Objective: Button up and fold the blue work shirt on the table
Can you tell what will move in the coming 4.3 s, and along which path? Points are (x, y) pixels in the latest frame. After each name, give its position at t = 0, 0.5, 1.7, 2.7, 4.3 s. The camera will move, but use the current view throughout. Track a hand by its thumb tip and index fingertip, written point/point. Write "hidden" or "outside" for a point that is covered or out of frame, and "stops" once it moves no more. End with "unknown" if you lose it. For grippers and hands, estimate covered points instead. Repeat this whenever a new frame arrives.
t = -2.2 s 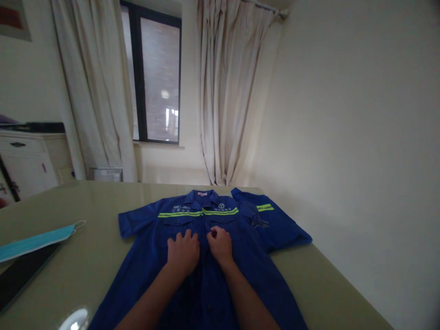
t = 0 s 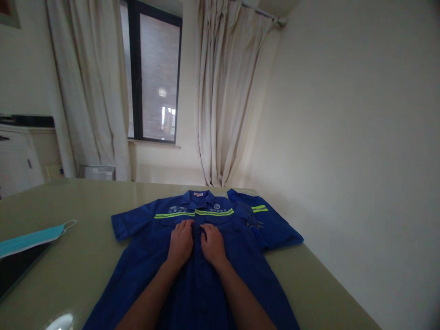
left hand: (192, 229)/(196, 226) (190, 267)/(194, 243) (197, 230)/(200, 231) (198, 227)/(200, 227) (201, 241)/(205, 234)
right hand: (205, 234)/(199, 226) (196, 233)/(204, 230) (204, 232)/(201, 230) (203, 230)/(202, 230) (189, 307)/(190, 268)

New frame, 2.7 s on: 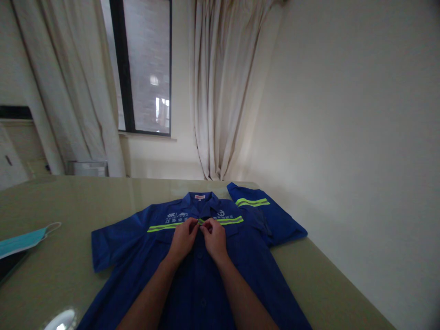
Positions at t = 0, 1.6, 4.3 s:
blue work shirt with reflective stripes: (199, 261) (195, 250) (197, 260)
left hand: (197, 224)/(200, 224) (201, 239)/(206, 231) unknown
right hand: (203, 227)/(201, 227) (191, 310)/(191, 268) (189, 250)/(196, 228)

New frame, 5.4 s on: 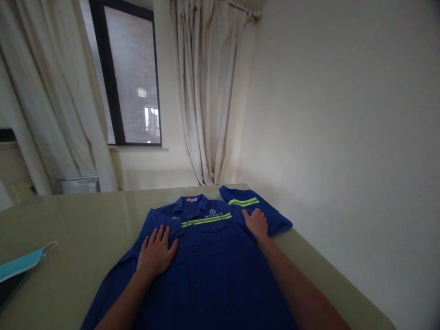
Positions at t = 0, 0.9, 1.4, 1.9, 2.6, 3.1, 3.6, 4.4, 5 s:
blue work shirt with reflective stripes: (197, 261) (198, 258) (196, 258) (192, 256) (191, 266) (190, 272) (188, 281) (189, 270) (184, 273)
left hand: (176, 240)/(167, 227) (175, 240)/(168, 227) (175, 240)/(168, 227) (175, 239)/(168, 226) (159, 239)/(162, 231) unknown
right hand: (243, 210)/(251, 210) (250, 196)/(249, 196) (233, 191)/(231, 194) (209, 221)/(214, 211) unknown

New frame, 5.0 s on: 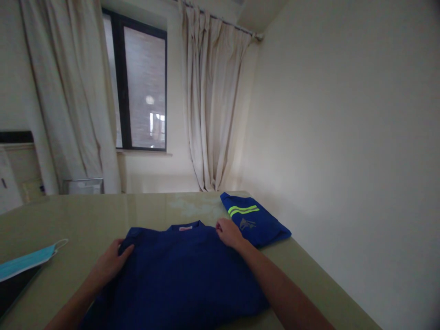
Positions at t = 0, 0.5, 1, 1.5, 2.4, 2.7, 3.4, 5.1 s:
blue work shirt with reflective stripes: (184, 277) (173, 282) (207, 263) (212, 269) (217, 273) (217, 279) (213, 286) (269, 248)
right hand: (217, 233)/(216, 231) (184, 257)/(188, 242) (215, 240)/(210, 242) (234, 248)/(233, 247) (233, 257)/(235, 233) (237, 259)/(237, 234) (209, 268)/(211, 247) (275, 215)/(265, 209)

